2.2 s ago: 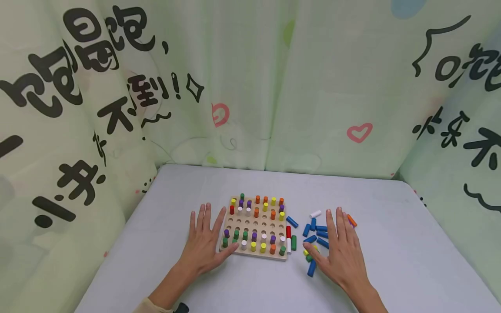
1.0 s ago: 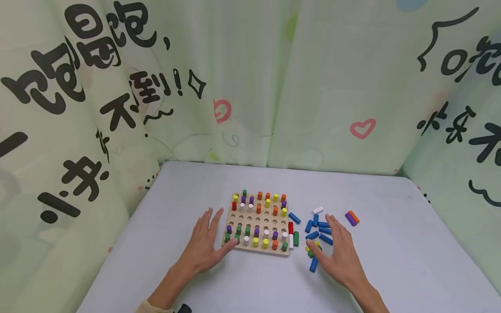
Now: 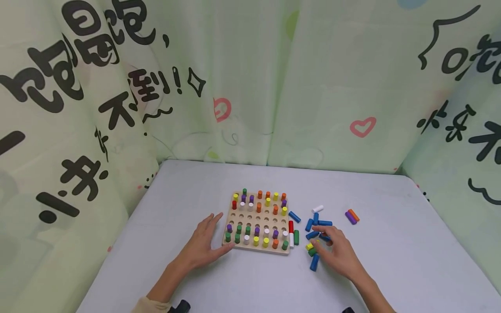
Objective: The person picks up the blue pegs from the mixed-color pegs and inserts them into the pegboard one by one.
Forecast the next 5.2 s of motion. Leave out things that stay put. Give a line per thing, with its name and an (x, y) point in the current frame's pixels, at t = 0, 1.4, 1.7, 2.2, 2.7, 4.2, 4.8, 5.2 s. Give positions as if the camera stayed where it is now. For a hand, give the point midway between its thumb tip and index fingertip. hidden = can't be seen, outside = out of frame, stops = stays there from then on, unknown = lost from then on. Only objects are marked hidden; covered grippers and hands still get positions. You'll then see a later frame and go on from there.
blue peg: (312, 235) (310, 233) (310, 235) (312, 233) (308, 230) (285, 221) (275, 217) (266, 216)
right hand: (316, 232) (317, 231) (316, 232) (317, 230) (314, 228) (291, 220) (282, 217) (274, 216)

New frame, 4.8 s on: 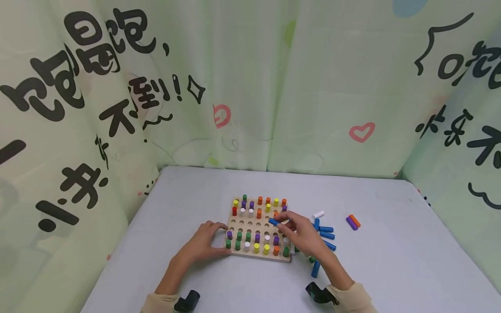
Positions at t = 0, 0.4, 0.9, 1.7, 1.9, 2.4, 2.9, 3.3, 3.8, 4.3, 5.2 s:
blue peg: (275, 223) (267, 222) (259, 222) (251, 221) (248, 220) (245, 219) (240, 219) (236, 219) stops
right hand: (282, 222) (274, 221) (267, 221) (259, 219) (257, 218) (254, 218) (249, 217) (245, 217) stops

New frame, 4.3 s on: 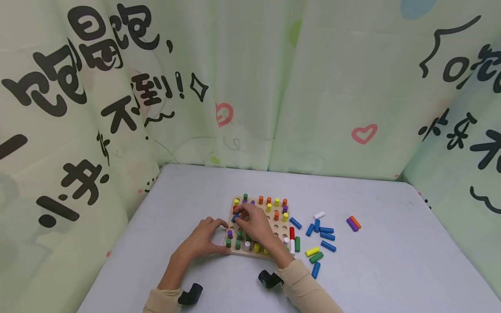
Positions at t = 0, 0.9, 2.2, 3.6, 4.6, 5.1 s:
right hand: (242, 214) (246, 216) (267, 223) (293, 222) (305, 223) (306, 224)

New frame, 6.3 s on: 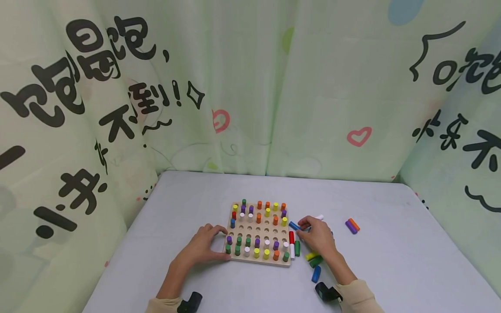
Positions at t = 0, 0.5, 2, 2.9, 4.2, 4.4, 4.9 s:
blue peg: (294, 226) (295, 226) (283, 225) (269, 226) (255, 226) (255, 226) (250, 226)
right hand: (303, 227) (304, 227) (292, 227) (278, 228) (266, 228) (264, 227) (260, 227)

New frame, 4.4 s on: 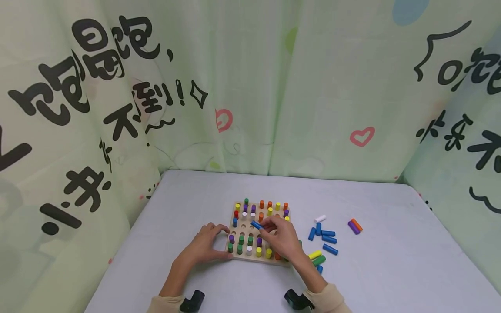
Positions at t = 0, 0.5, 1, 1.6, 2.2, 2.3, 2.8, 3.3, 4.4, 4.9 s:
blue peg: (257, 225) (253, 225) (249, 226) (247, 225) (245, 224) stops
right hand: (266, 227) (262, 226) (261, 226) (256, 222) (252, 220) (252, 220) (254, 221) (257, 224) (275, 230) (286, 232)

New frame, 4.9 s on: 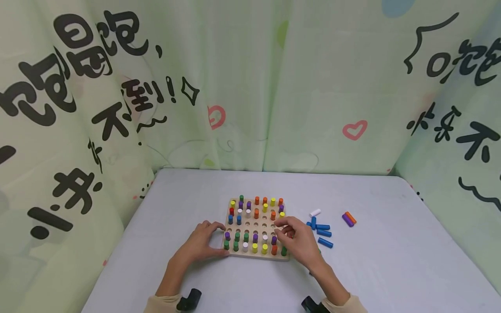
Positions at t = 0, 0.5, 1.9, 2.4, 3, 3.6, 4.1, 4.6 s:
right hand: (281, 227) (295, 224) (328, 223) (332, 224) (334, 223) (332, 223) stops

